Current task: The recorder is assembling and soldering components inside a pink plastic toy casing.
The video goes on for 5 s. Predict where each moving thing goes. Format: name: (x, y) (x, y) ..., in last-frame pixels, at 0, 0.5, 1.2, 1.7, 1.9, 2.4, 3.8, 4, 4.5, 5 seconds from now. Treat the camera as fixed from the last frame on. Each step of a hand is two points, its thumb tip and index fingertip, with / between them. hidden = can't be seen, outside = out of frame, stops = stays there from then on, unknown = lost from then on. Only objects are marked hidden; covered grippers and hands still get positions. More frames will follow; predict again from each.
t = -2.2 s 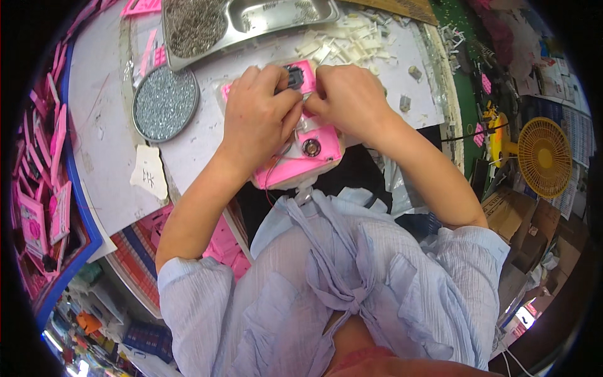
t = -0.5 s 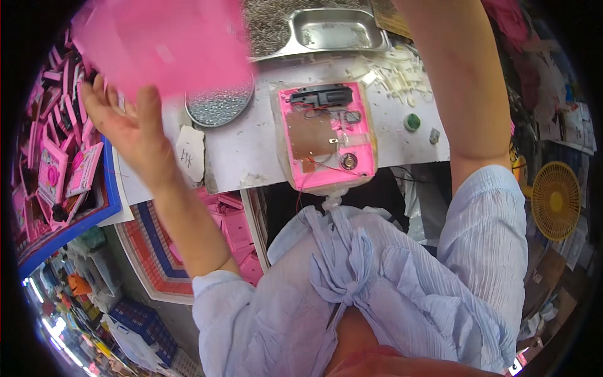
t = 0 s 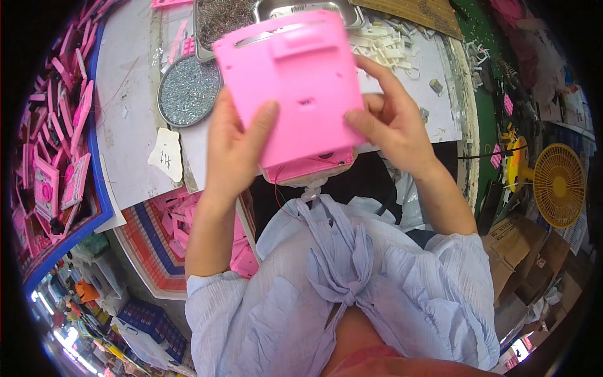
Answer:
pink plastic back cover: (292, 90) (422, 91) (327, 108) (301, 120) (299, 120) (297, 123) (303, 127) stops
left hand: (268, 97)/(262, 78) (335, 132)/(333, 96) (296, 126)/(265, 77) (273, 137)/(255, 101) (269, 137)/(249, 106) (272, 155)/(255, 124) (190, 99)/(184, 104) (186, 96)/(179, 104) (209, 122)/(203, 129) (222, 146)/(220, 155)
right hand: (347, 115)/(347, 63) (468, 110)/(459, 84) (372, 125)/(377, 89) (337, 138)/(341, 98) (340, 143)/(333, 102) (341, 144)/(326, 107) (196, 86)/(200, 81) (194, 82)/(201, 76) (317, 44)/(331, 48) (326, 58)/(325, 54)

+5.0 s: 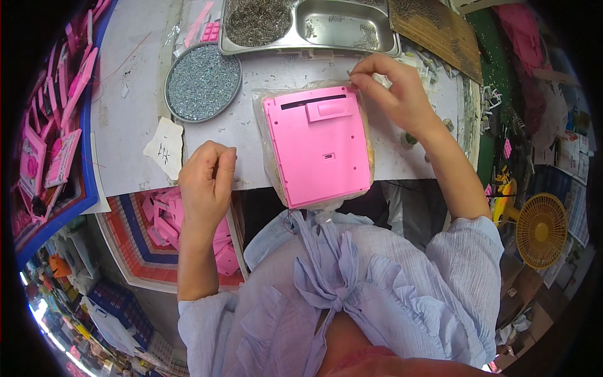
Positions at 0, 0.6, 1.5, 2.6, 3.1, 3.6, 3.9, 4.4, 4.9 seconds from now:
left hand: (230, 152)/(226, 160) (260, 137)/(257, 141) (341, 144)/(339, 138) (199, 99)/(194, 97) (194, 89)/(188, 91) (252, 139)/(248, 136) (298, 171)/(298, 169) (330, 182)/(332, 176) (339, 183)/(340, 180)
right hand: (356, 81)/(355, 75) (343, 87)/(344, 83) (355, 89)/(357, 82) (244, 86)/(240, 81) (203, 73)/(211, 71) (367, 173)/(361, 163) (373, 172)/(365, 156) unknown

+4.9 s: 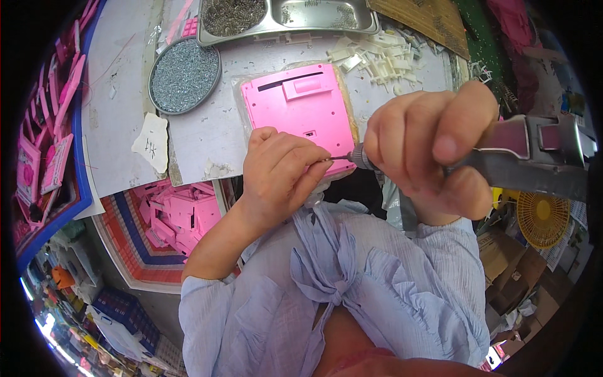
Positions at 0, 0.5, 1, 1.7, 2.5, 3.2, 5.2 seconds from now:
grey electric screwdriver: (504, 158) (495, 172) (475, 194) (435, 212) (417, 23) (363, 42) (252, 99)
left hand: (323, 161)/(323, 157) (328, 161)/(325, 156) (303, 144)/(292, 147) (310, 149)/(300, 146) (310, 154)/(300, 153) (280, 140)/(275, 128) (260, 150)/(256, 141)
right hand: (472, 200)/(451, 136) (459, 213)/(448, 160) (408, 198)/(413, 174) (348, 184)/(367, 171) (330, 44)/(347, 41) (338, 144)/(312, 92) (223, 148)/(231, 113)

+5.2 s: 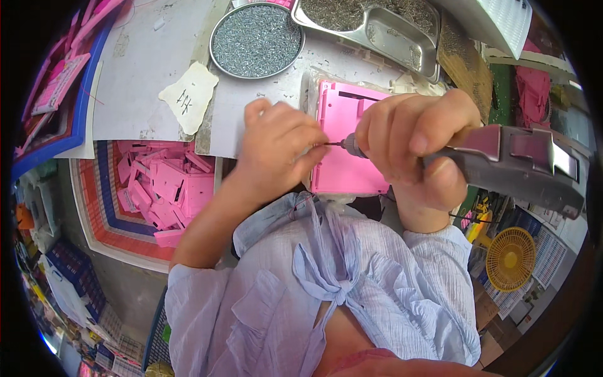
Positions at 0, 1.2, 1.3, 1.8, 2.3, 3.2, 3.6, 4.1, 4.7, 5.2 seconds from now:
pink plastic back cover: (345, 132) (345, 132) (345, 132) (345, 132) (345, 132) (355, 141) (176, 147) hidden hidden hidden
grey electric screwdriver: (485, 162) (482, 228) (473, 230) (434, 245) (498, 227) (513, 217) (550, 203) (535, 117) (537, 124) hidden
left hand: (317, 148)/(322, 139) (320, 173)/(322, 167) (319, 176)/(323, 170) (313, 171)/(335, 154) (329, 171)/(351, 150) (359, 132)/(366, 111) (151, 166)/(139, 161) (118, 72)/(105, 67) unknown
right hand: (451, 175)/(422, 136) (449, 262)/(434, 208) (443, 263)/(427, 209) (352, 246)/(361, 220) (448, 224)/(449, 196) (479, 199)/(472, 180) (536, 195)/(532, 167) (516, 112)/(508, 77) (514, 116)/(512, 80) (416, 91)/(371, 87)

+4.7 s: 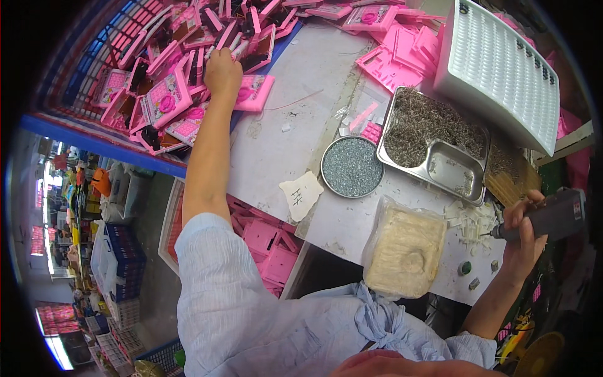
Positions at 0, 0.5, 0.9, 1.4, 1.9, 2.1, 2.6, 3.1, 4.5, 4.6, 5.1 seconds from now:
pink toy casing with circuit board and loose wires: hidden (426, 233) (425, 262) (404, 251) stops
small round black component: hidden hidden hidden hidden hidden hidden hidden hidden hidden (442, 257) (406, 278)
left hand: (230, 61)/(226, 57) (361, 234)/(372, 241) (376, 239)/(384, 239) (368, 221)/(388, 218) (396, 259)/(415, 242) (398, 260)/(417, 245) (372, 293)/(378, 289) (350, 302)/(354, 296) (357, 287)/(361, 282) (356, 287)/(361, 281) (356, 285)/(366, 279)
right hand: (523, 221)/(529, 186) (456, 214)/(421, 212) (466, 245)/(448, 223) (422, 272)/(428, 257) (421, 276)/(428, 260) (415, 295)/(420, 285) (388, 303)/(397, 278) (371, 291)/(379, 277) (531, 176)/(532, 164) (444, 263)/(446, 254) (405, 285)/(409, 276)

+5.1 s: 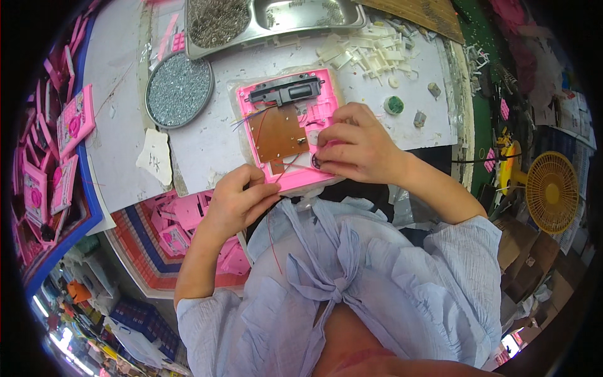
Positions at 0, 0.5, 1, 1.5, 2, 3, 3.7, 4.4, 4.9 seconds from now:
small white plastic lever: hidden hidden (406, 111) (385, 109) (372, 24) (376, 18) (373, 25) (376, 35) (380, 38)
left hand: (275, 200)/(277, 188) (270, 206)/(275, 190) (267, 18)/(268, 15) (319, 20)/(316, 13) outside outside outside (257, 17)/(255, 14) (284, 25)/(280, 20)
right hand: (327, 167)/(323, 155) (345, 68)/(349, 62) (412, 128)/(414, 117) (387, 128)/(392, 115) (368, 29)/(361, 22) (367, 20)/(367, 18) (354, 21)/(352, 17) (354, 32)/(354, 26) (359, 36)/(361, 34)

